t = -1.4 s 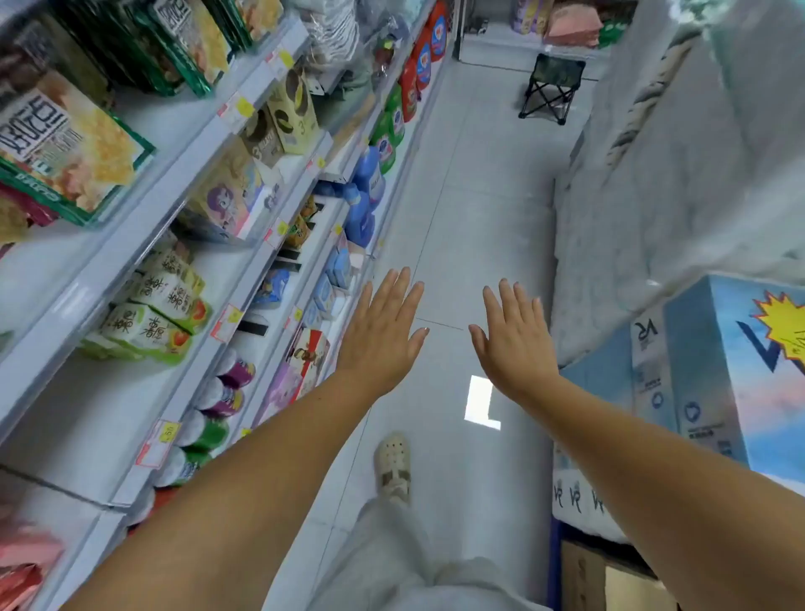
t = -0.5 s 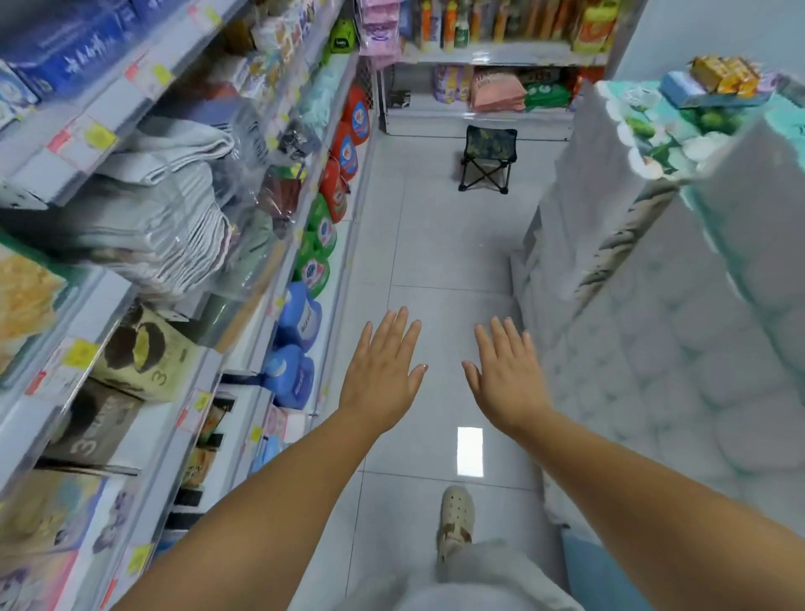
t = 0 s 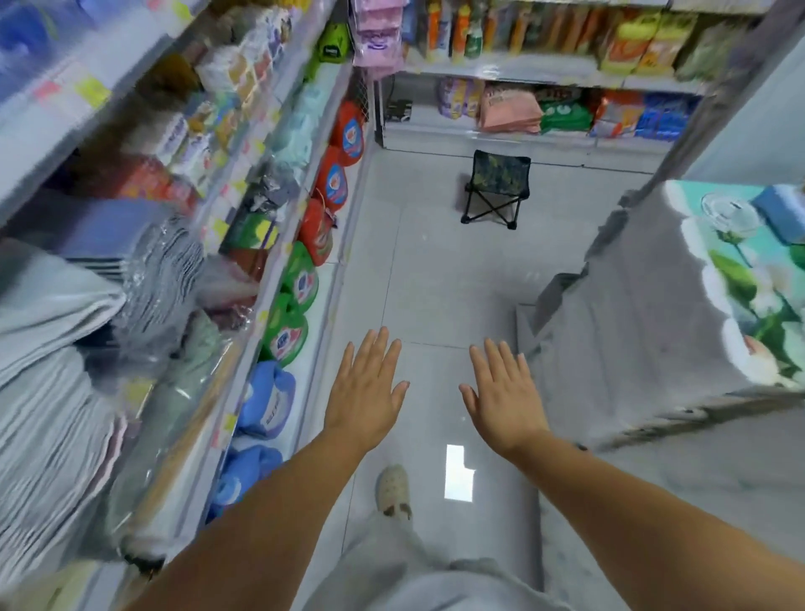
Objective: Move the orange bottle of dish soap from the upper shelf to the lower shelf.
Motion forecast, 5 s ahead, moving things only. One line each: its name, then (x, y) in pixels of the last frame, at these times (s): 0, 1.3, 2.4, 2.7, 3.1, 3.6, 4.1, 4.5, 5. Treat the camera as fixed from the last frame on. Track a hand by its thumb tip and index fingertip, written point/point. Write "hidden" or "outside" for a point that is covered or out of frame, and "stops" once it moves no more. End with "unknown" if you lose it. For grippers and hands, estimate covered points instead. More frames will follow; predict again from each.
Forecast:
left hand: (402, 381)/(390, 346) (423, 59)/(422, 55) outside outside outside outside outside stops
right hand: (465, 382)/(479, 358) (468, 51)/(477, 69) outside outside outside outside outside outside outside

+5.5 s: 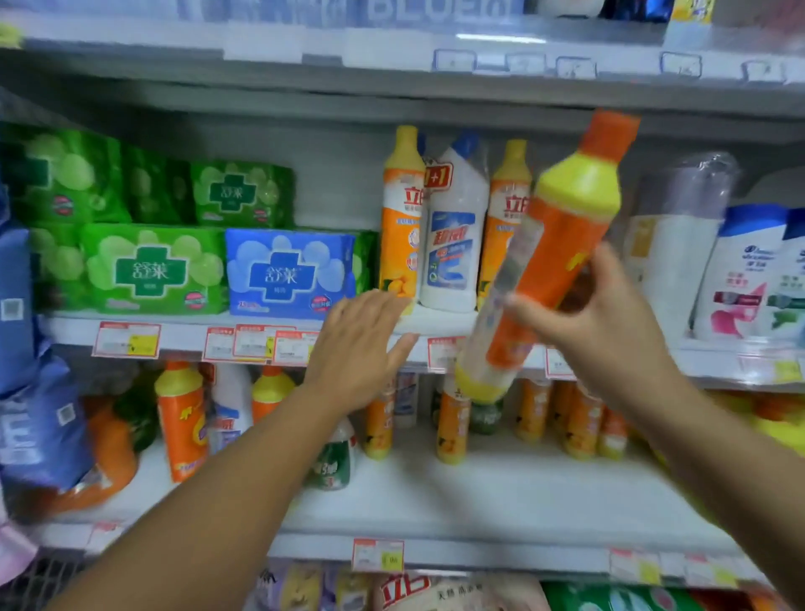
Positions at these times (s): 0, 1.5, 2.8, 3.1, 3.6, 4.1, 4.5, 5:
orange dish soap bottle with red cap: (543, 262) (432, 433) stops
orange dish soap bottle with yellow cap: (402, 217) (402, 217) (494, 445) (485, 431) (510, 431) stops
orange dish soap bottle with yellow cap: (506, 214) (506, 214) (506, 214) (506, 214) (506, 214) (506, 214) (506, 231) (558, 173)
left hand: (412, 331)/(404, 294) (404, 332)/(396, 296) (397, 335)/(387, 302) stops
right hand: (500, 300)/(536, 252) (431, 271)/(436, 245) (481, 477)/(493, 435) (464, 448)/(480, 420) (497, 454)/(517, 420) (533, 357)/(526, 362) (485, 243)/(507, 229) (519, 225)/(555, 176)

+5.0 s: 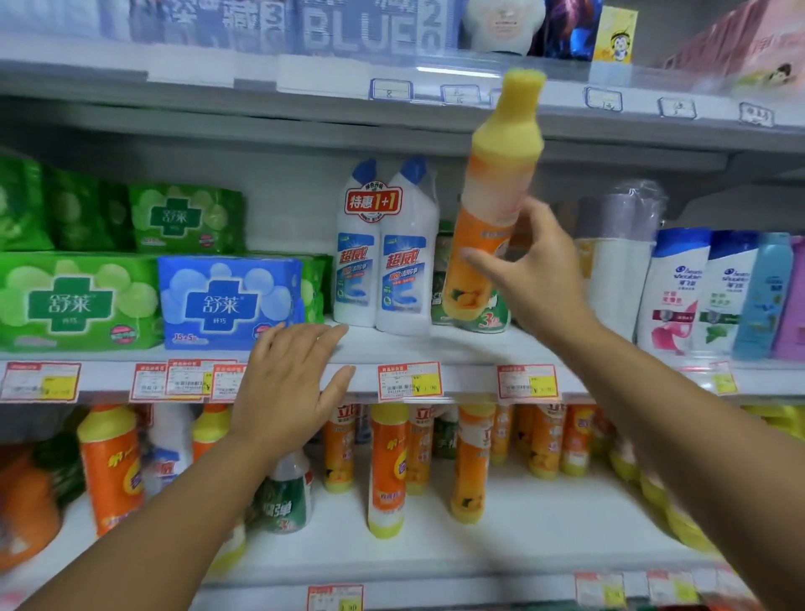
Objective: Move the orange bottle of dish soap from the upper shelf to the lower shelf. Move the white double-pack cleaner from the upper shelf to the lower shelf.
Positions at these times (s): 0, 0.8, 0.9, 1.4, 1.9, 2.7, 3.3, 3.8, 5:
orange dish soap bottle with yellow cap: (493, 199) (531, 461) (525, 458) (527, 465) stops
white double-pack cleaner with blue caps: (385, 249) (385, 249) (385, 249) (385, 249) (384, 248) (480, 265) (559, 519) (478, 489) (478, 474)
right hand: (461, 249)/(494, 202) (513, 475)/(528, 446) (506, 472)/(523, 443) (496, 419)/(503, 390) (384, 294)/(401, 273) (500, 317)/(505, 296) (583, 604)/(603, 554) (507, 559)/(518, 509) (494, 533)/(505, 488)

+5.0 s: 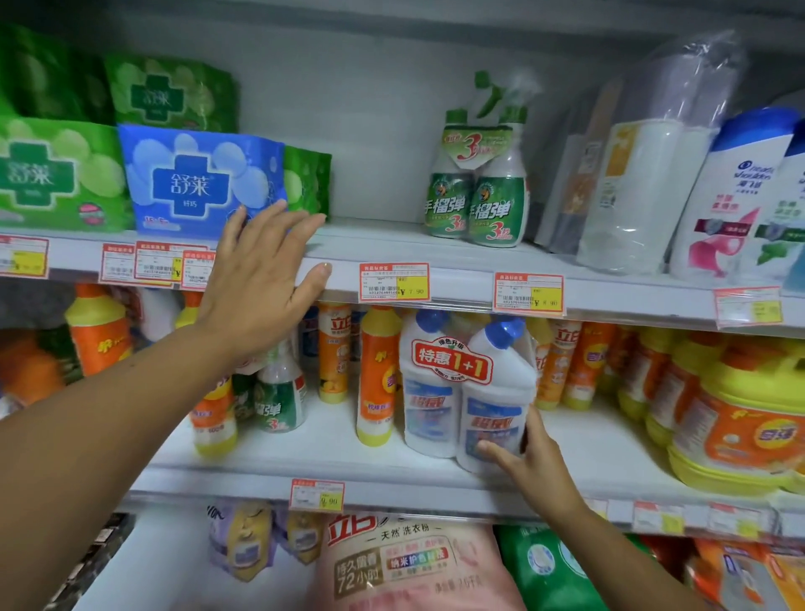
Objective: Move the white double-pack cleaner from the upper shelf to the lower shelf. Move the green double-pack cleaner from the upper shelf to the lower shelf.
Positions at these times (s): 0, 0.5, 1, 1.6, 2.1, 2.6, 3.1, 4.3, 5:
orange dish soap bottle with red cap: (377, 372) (377, 372) (377, 372) (377, 372) (377, 372) (377, 372) (377, 372) (377, 372) (373, 344)
green double-pack spray cleaner: (479, 166) (479, 166) (479, 166) (474, 166) (477, 93) (370, 371) (320, 392) stops
left hand: (323, 262)/(316, 215) (324, 262)/(315, 216) (324, 265)/(315, 222) (323, 265)/(316, 226) (315, 260)/(313, 214) (323, 440)/(300, 349) (293, 434)/(277, 375) (289, 422)/(272, 376) (265, 435)/(264, 402)
right hand: (478, 448)/(495, 408) (473, 444)/(500, 414) (506, 221)/(516, 195) (466, 208)/(514, 183) (477, 155)/(508, 135) (379, 462)/(418, 365) (320, 454)/(354, 386) (324, 432)/(361, 373) (360, 355)/(390, 324)

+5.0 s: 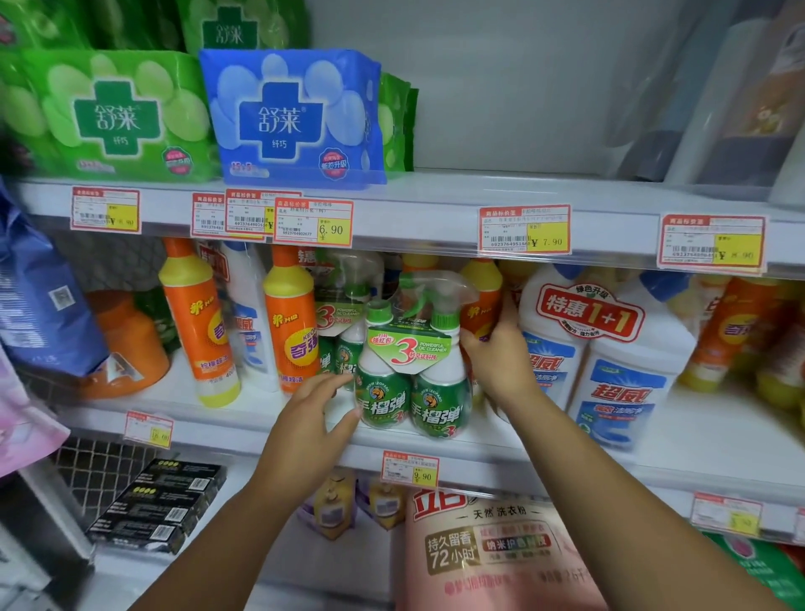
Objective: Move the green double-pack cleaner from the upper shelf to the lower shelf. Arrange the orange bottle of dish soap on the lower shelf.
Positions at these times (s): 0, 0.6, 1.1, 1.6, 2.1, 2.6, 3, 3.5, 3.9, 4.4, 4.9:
orange dish soap bottle with red cap: (481, 309) (568, 362) outside outside outside (777, 351) (770, 343) (763, 338) (771, 338) stops
orange dish soap bottle with yellow cap: (672, 343) (672, 343) (672, 343) (672, 343) (672, 343) (672, 343) (672, 343) (672, 343) (672, 343) (668, 345) (711, 339)
left hand: (357, 405)/(353, 370) (391, 414)/(380, 389) (532, 469)/(527, 431) (547, 464)/(547, 436) (570, 465)/(564, 440) (570, 463)/(568, 438) (571, 461)/(569, 436) (577, 463)/(569, 437) (575, 464)/(567, 438) (574, 463)/(566, 437) (582, 465)/(568, 439)
right hand: (454, 322)/(486, 287) (517, 381)/(575, 330) (774, 453)/outside (767, 374)/outside (737, 420)/(795, 391) (723, 391)/(780, 368) (721, 380)/(778, 358) (720, 376)/(772, 353) (746, 366)/(800, 361) (628, 393)/(643, 356) (674, 377)/(710, 368)

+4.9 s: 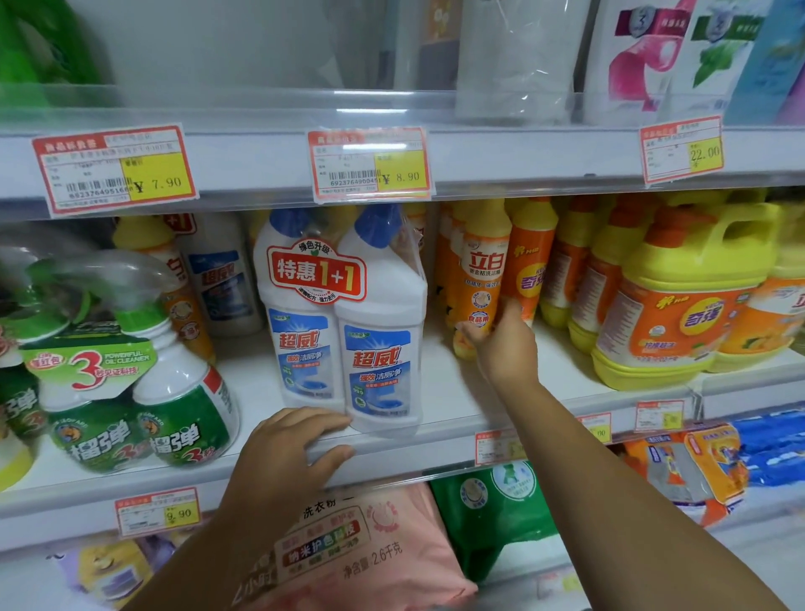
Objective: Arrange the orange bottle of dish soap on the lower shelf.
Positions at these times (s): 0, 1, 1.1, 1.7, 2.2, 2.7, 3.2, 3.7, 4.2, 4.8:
orange dish soap bottle with red cap: outside outside outside outside outside (451, 320) (553, 299) (545, 290) (550, 285) (506, 303)
left hand: (353, 445)/(353, 415) (246, 476)/(258, 438) (176, 497)/(200, 452) outside outside (243, 485)/(256, 443) (315, 455)/(320, 423) (324, 454)/(331, 425) (324, 453)/(331, 421) (166, 479)/(195, 444)
right hand: (460, 321)/(491, 305) (359, 350)/(376, 340) (274, 379)/(291, 360) outside outside (398, 377)/(442, 333) (519, 323)/(560, 296) (506, 337)/(554, 302) (516, 331)/(555, 305) (352, 336)/(372, 293)

